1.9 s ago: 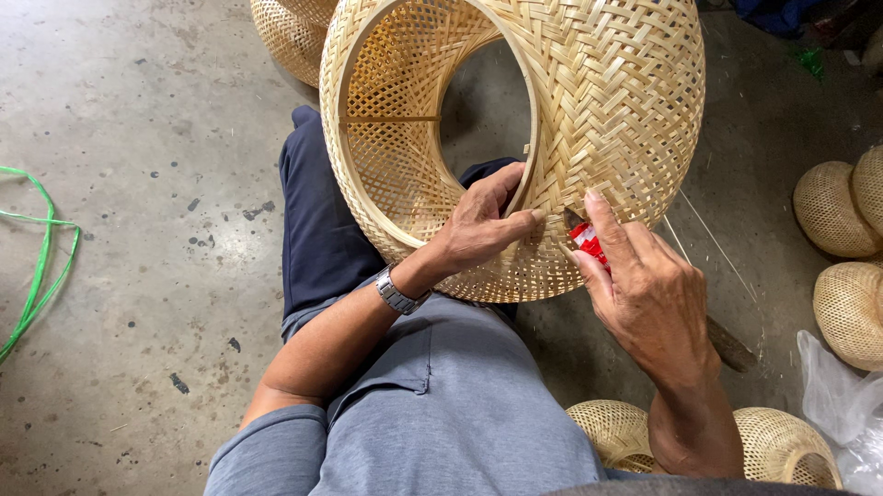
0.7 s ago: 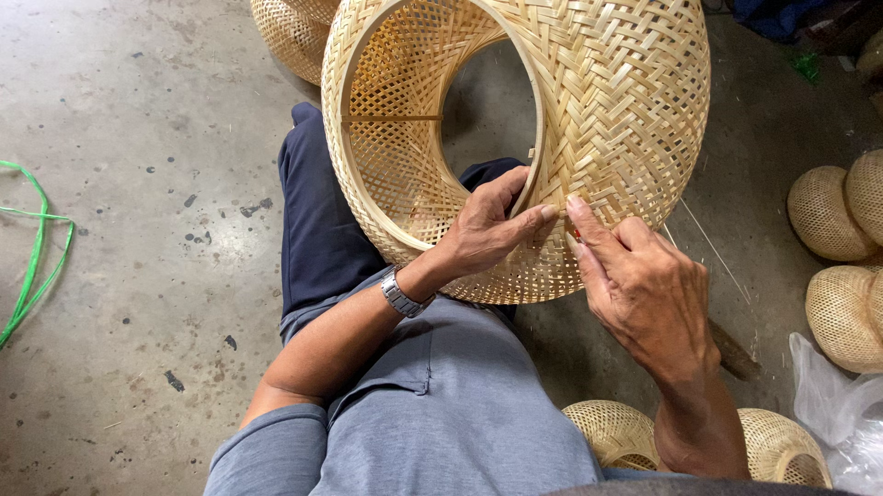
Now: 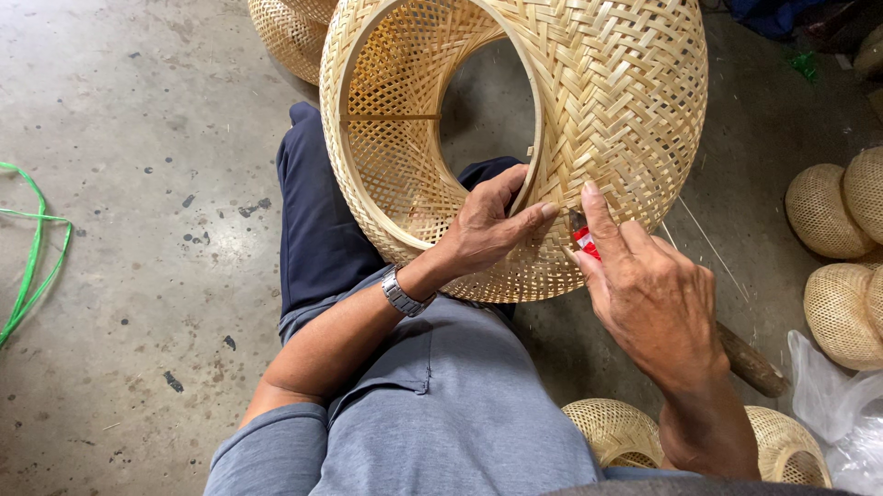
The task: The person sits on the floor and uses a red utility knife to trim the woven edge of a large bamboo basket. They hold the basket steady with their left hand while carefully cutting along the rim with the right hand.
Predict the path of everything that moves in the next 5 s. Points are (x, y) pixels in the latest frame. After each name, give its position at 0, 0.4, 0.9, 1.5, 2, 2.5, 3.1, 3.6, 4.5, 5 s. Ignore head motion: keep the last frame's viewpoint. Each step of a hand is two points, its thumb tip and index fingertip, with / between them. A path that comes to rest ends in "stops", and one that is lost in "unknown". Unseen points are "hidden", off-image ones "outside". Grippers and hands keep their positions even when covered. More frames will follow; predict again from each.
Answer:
large woven bamboo basket: (544, 117) (546, 116) (541, 115) (559, 151) (558, 148) (559, 147) (556, 146) (554, 143) (565, 139) (557, 137)
red-wrapped knife with long wooden handle: (586, 244) (575, 239) (587, 251) (602, 265) (590, 259) (608, 253) (598, 248) (786, 334) (642, 279) (598, 260)
left hand: (553, 208)/(557, 186) (552, 209)/(557, 186) (551, 206)/(556, 179) (550, 220)/(524, 221) (545, 216)/(526, 222) (547, 217)/(528, 226) (543, 208)/(530, 217) (538, 193)/(516, 209) (561, 228)/(542, 208) (552, 229)/(546, 204)
right hand: (576, 266)/(589, 185) (570, 258)/(568, 203) (638, 225)/(636, 189) (605, 288)/(570, 227) (582, 280)/(541, 238) (589, 290)/(553, 248) (588, 256)/(552, 237) (688, 205)/(694, 162) (628, 275)/(647, 229) (583, 271)/(610, 247)

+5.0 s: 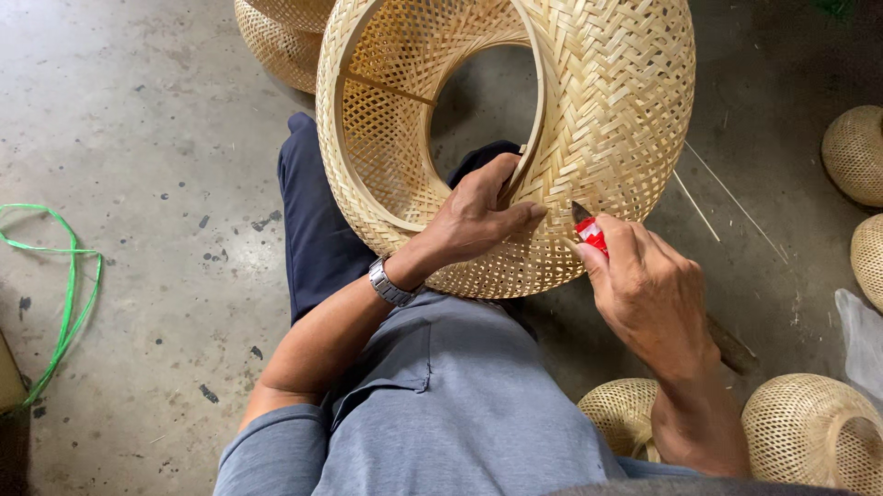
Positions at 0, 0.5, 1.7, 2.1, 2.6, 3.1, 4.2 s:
large woven bamboo basket: (538, 113) (538, 114) (524, 101) (526, 101) (522, 102) (515, 97) (517, 95)
red-wrapped knife with long wooden handle: (592, 236) (584, 231) (618, 225) (585, 212) (573, 214) (573, 219) (724, 158)
left hand: (542, 208)/(535, 184) (544, 206)/(534, 187) (544, 180)/(543, 159) (543, 183)/(542, 163) (545, 180)/(541, 163) (530, 186)/(535, 157) (507, 157)/(505, 130)
right hand: (578, 249)/(603, 221) (577, 252)/(596, 217) (604, 230)/(618, 201) (578, 234)/(597, 193) (570, 240)/(584, 199) (570, 243)/(579, 194) (643, 151)/(729, 87)

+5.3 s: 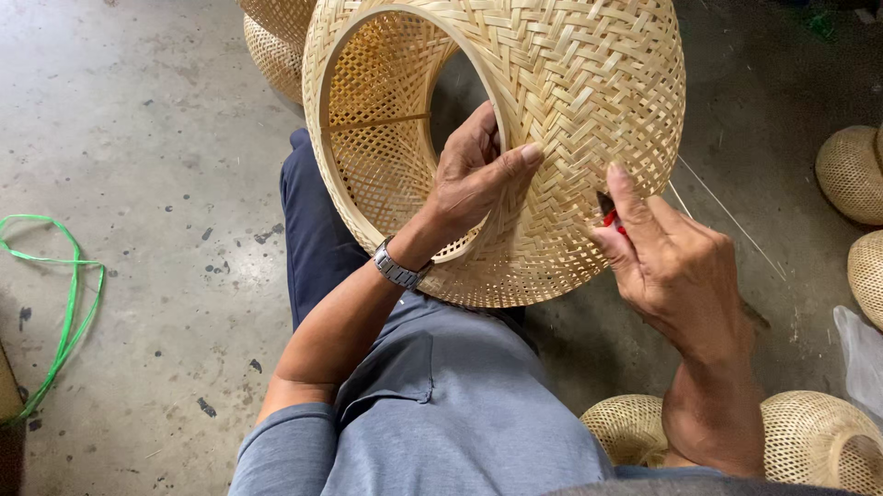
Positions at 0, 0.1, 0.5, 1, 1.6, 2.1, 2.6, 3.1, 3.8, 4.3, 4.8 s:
red-wrapped knife with long wooden handle: (614, 222) (606, 228) (601, 231) (600, 231) (586, 234) (603, 240) (584, 244) (570, 240) (573, 240) (560, 231) (606, 224)
left hand: (531, 151)/(539, 105) (534, 153)/(541, 102) (544, 170)/(551, 127) (544, 175)/(553, 137) (544, 185)/(550, 133) (548, 199)/(548, 134) (547, 198)/(548, 137) stops
right hand: (593, 236)/(615, 166) (585, 245)/(606, 166) (576, 243)/(600, 173) (587, 245)/(602, 192) (572, 252)/(588, 184) (568, 247)/(571, 201) (565, 244)/(594, 191) (551, 244)/(566, 194) (553, 245)/(586, 187) (549, 245)/(564, 192) (589, 234)/(611, 185)

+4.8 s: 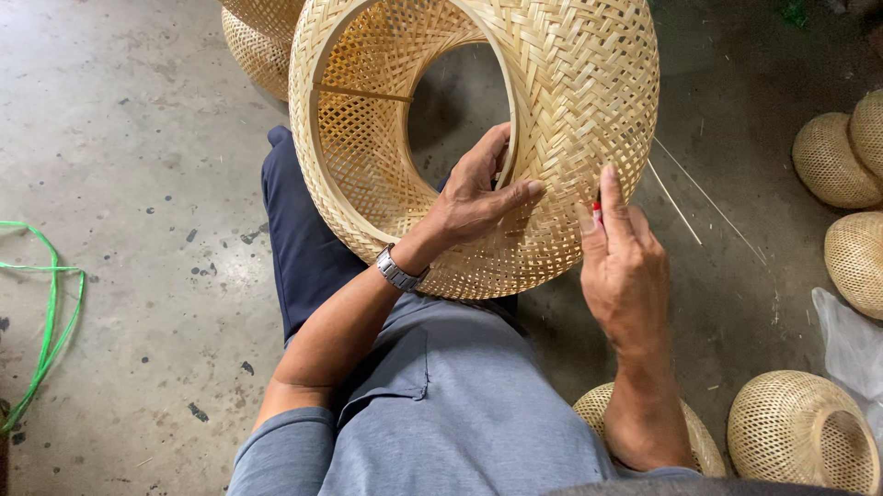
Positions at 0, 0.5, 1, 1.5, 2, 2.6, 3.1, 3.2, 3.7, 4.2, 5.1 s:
large woven bamboo basket: (510, 106) (512, 105) (509, 103) (507, 101) (506, 102) (507, 103) (512, 101) (509, 104) (500, 114) stops
red-wrapped knife with long wooden handle: (597, 211) (603, 224) (560, 229) (583, 228) (579, 217) (574, 218) (712, 195) (746, 198) (630, 196) (624, 183) (702, 145)
right hand: (580, 222)/(601, 171) (593, 234)/(589, 220) (555, 235)/(563, 214) (566, 238)/(597, 185) (556, 227)/(578, 175) (550, 219)/(568, 179) (674, 186)/(714, 154) (711, 190)/(749, 157) (609, 208)/(641, 137) (602, 192)/(622, 122) (602, 184)/(615, 137)

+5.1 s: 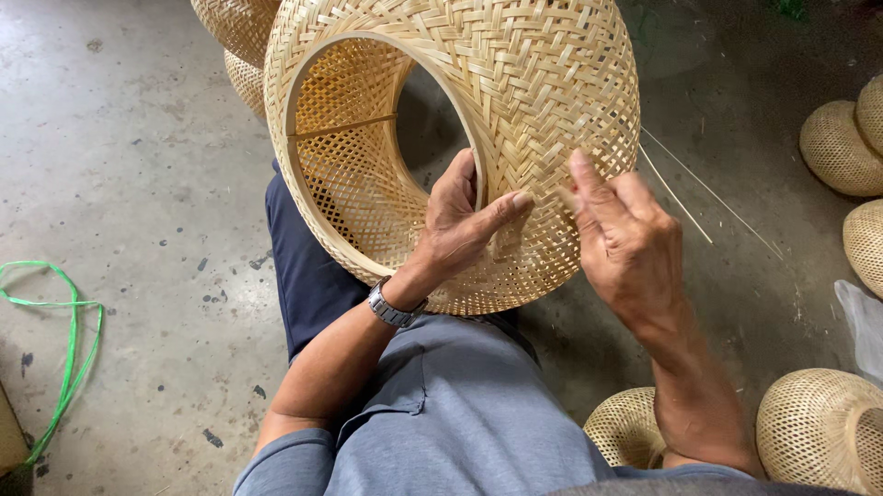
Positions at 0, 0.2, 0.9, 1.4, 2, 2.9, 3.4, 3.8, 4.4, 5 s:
red-wrapped knife with long wooden handle: (677, 153) (690, 146) (636, 211) (610, 255) (594, 313) (525, 216) (519, 220) (511, 218) (515, 215) (550, 205)
left hand: (522, 199)/(513, 157) (520, 200)/(509, 156) (489, 99)/(502, 77) (481, 170)/(478, 108) (477, 219)/(466, 134) (487, 222)/(487, 172) (489, 226)/(489, 172) (487, 226)/(486, 168) (486, 223)/(488, 172) (487, 207)/(485, 191)
right hand: (582, 196)/(590, 150) (674, 160)/(698, 111) (613, 198)/(598, 204) (589, 244)/(579, 232) (598, 257)/(582, 251) (543, 222)/(553, 216) (541, 220)/(556, 212) (541, 216)/(558, 218) (539, 214)/(552, 220) (553, 220)/(559, 205)

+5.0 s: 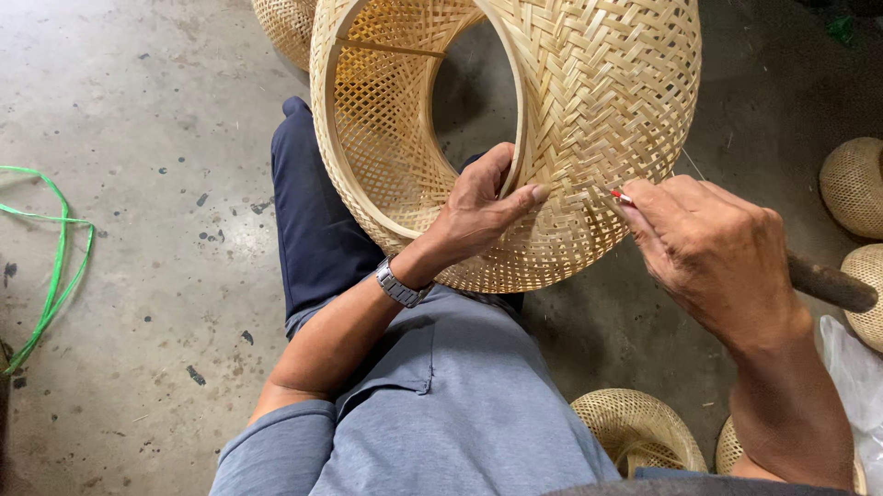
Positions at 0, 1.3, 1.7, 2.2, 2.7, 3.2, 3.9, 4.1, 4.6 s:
red-wrapped knife with long wooden handle: (621, 197) (591, 193) (585, 186) (611, 187) (613, 189) (612, 200) (606, 188) (606, 183) (605, 178)
left hand: (546, 188)/(543, 171) (550, 187)/(549, 152) (549, 189)/(551, 150) (544, 187)/(546, 140) (549, 187)/(549, 151) (551, 191)/(551, 151) (549, 184)/(550, 130) (550, 181)/(551, 129) (551, 178)/(550, 138)
right hand: (621, 214)/(631, 198) (624, 200)/(634, 185) (620, 189)/(646, 201) (619, 207)/(648, 213) (617, 202)/(644, 204) (614, 215)/(646, 216) (618, 208)/(623, 170) (619, 203)/(624, 169) (608, 199)/(624, 168)

